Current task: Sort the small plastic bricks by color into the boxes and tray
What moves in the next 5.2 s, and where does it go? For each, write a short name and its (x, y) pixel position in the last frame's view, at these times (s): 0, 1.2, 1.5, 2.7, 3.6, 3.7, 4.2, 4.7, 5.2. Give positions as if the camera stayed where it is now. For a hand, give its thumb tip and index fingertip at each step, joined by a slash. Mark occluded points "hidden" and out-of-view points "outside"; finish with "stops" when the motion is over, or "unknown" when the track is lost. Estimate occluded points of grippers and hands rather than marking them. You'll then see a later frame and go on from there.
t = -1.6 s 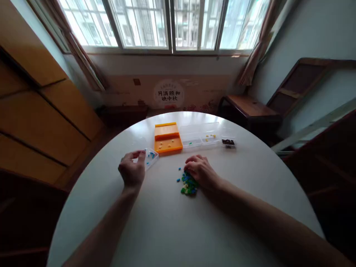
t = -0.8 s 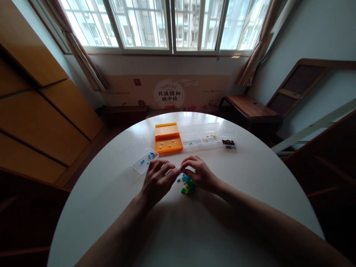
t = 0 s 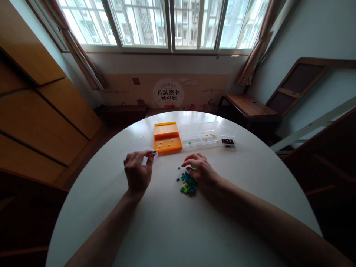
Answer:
left hand: (154, 154)/(152, 154) (163, 160)/(164, 161) (178, 172)/(178, 171) (157, 157)/(157, 157) (158, 158)/(157, 159) (150, 154)/(147, 156) (152, 156)/(152, 155) (156, 157)/(156, 157) (165, 164)/(166, 163)
right hand: (188, 169)/(182, 168) (187, 172)/(185, 173) (183, 168)/(183, 170) (188, 175)/(186, 177) (182, 182)/(179, 180) (184, 183)/(181, 182) (187, 173)/(184, 173) (186, 174)/(183, 174) (185, 176)/(183, 176)

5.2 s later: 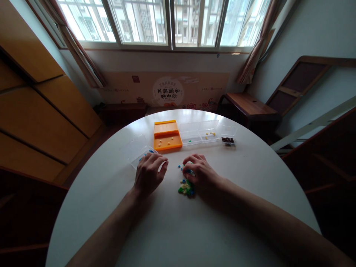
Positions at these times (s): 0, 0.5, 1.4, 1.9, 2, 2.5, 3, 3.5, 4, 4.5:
small blue brick: hidden hidden (178, 168) (179, 168) (179, 168) (170, 163) hidden hidden hidden hidden
small blue brick: hidden hidden hidden hidden hidden (182, 169) (182, 170) (179, 168) (158, 152) hidden
left hand: (166, 162)/(167, 162) (167, 163)/(168, 163) (179, 171)/(179, 173) (178, 170)/(177, 172) (179, 171)/(178, 172) (170, 163)/(168, 164) (150, 151)/(148, 148) (178, 171)/(180, 169) (157, 154)/(156, 153) (143, 150)/(141, 147)
right hand: (185, 174)/(184, 175) (187, 173)/(186, 172) (179, 172)/(179, 172) (180, 171)/(178, 172) (180, 170)/(178, 171) (183, 168)/(180, 170) (184, 167)/(181, 169) (180, 169)/(178, 171) (191, 165)/(185, 164) (195, 168)/(190, 168)

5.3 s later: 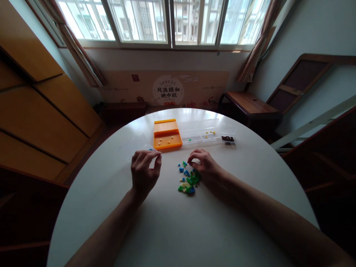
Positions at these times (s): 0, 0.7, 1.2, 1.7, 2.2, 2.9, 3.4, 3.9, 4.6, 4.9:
left hand: (160, 157)/(161, 156) (166, 161)/(168, 161) (179, 171)/(178, 169) (171, 164)/(171, 166) (151, 151)/(149, 151) (160, 156)/(159, 157) (177, 171)/(177, 170) (176, 171)/(177, 172) (141, 148)/(140, 145) (151, 152)/(152, 152)
right hand: (191, 164)/(189, 165) (188, 166)/(187, 166) (180, 167)/(181, 168) (188, 161)/(184, 159) (188, 166)/(184, 165) (186, 167)/(185, 169) (184, 166)/(182, 167) (180, 167)/(178, 171) (192, 167)/(186, 167) (191, 171)/(184, 170)

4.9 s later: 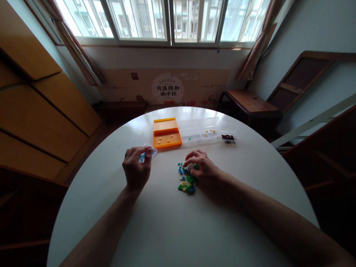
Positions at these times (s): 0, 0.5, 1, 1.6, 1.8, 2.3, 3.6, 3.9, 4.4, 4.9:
small blue brick: hidden hidden hidden (179, 167) (179, 168) (152, 147) hidden hidden hidden hidden
small blue brick: hidden hidden hidden hidden hidden hidden (177, 166) (165, 156) hidden hidden
left hand: (150, 150)/(151, 150) (154, 152)/(156, 152) (157, 154)/(158, 153) (179, 171)/(179, 170) (178, 171)/(178, 170) (152, 149)/(149, 150) (175, 167)/(175, 168) (164, 158)/(164, 157) (148, 149)/(146, 148) (161, 156)/(162, 156)
right hand: (191, 169)/(184, 168) (191, 168)/(185, 170) (188, 169)/(185, 170) (182, 166)/(181, 167) (181, 166)/(181, 166) (183, 173)/(179, 172) (180, 166)/(176, 167) (182, 170)/(176, 166) (183, 168)/(182, 171) (186, 167)/(184, 168)

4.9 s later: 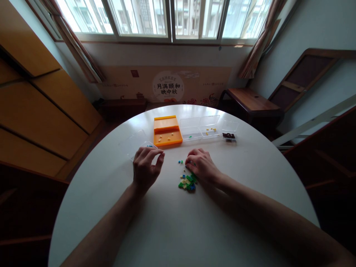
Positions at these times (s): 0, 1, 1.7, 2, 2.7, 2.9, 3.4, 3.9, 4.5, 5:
small blue brick: hidden hidden (186, 162) (186, 162) (180, 165) (178, 165) hidden hidden hidden hidden
small blue brick: hidden hidden hidden hidden hidden hidden hidden hidden (179, 165) (172, 161)
left hand: (163, 154)/(163, 155) (177, 166)/(178, 168) (151, 148)/(150, 149) (163, 155)/(163, 155) (179, 167)/(178, 168) (176, 165)/(175, 167) (144, 145)/(141, 146) (177, 166)/(175, 164) (179, 168)/(178, 167) (171, 162)/(172, 162)
right hand: (187, 165)/(185, 166) (183, 162)/(181, 164) (191, 161)/(189, 162) (189, 161)/(188, 162) (181, 167)/(181, 167) (182, 165)/(183, 165) (191, 169)/(188, 169) (185, 164)/(184, 165) (179, 166)/(178, 169) (182, 167)/(175, 161)

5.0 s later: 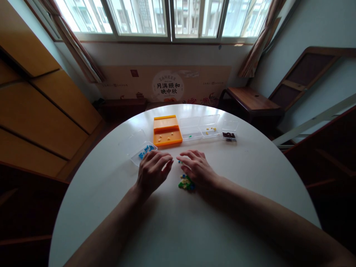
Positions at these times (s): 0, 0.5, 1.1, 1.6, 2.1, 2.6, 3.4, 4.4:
small blue brick: hidden hidden (184, 176) (184, 176) (184, 176) (184, 176) (184, 176) (181, 168)
left hand: (171, 161)/(172, 162) (146, 147)/(144, 142) (154, 150)/(154, 147) (175, 164)/(176, 163) (177, 166)/(178, 167) (141, 145)/(139, 143) (148, 147)/(149, 146) (181, 171)/(180, 171)
right hand: (182, 167)/(176, 160) (184, 166)/(184, 169) (186, 165)/(185, 167) (185, 161)/(183, 162) (181, 163)/(180, 165) (189, 166)/(183, 167) (188, 175)/(185, 177) (182, 169)/(182, 170)

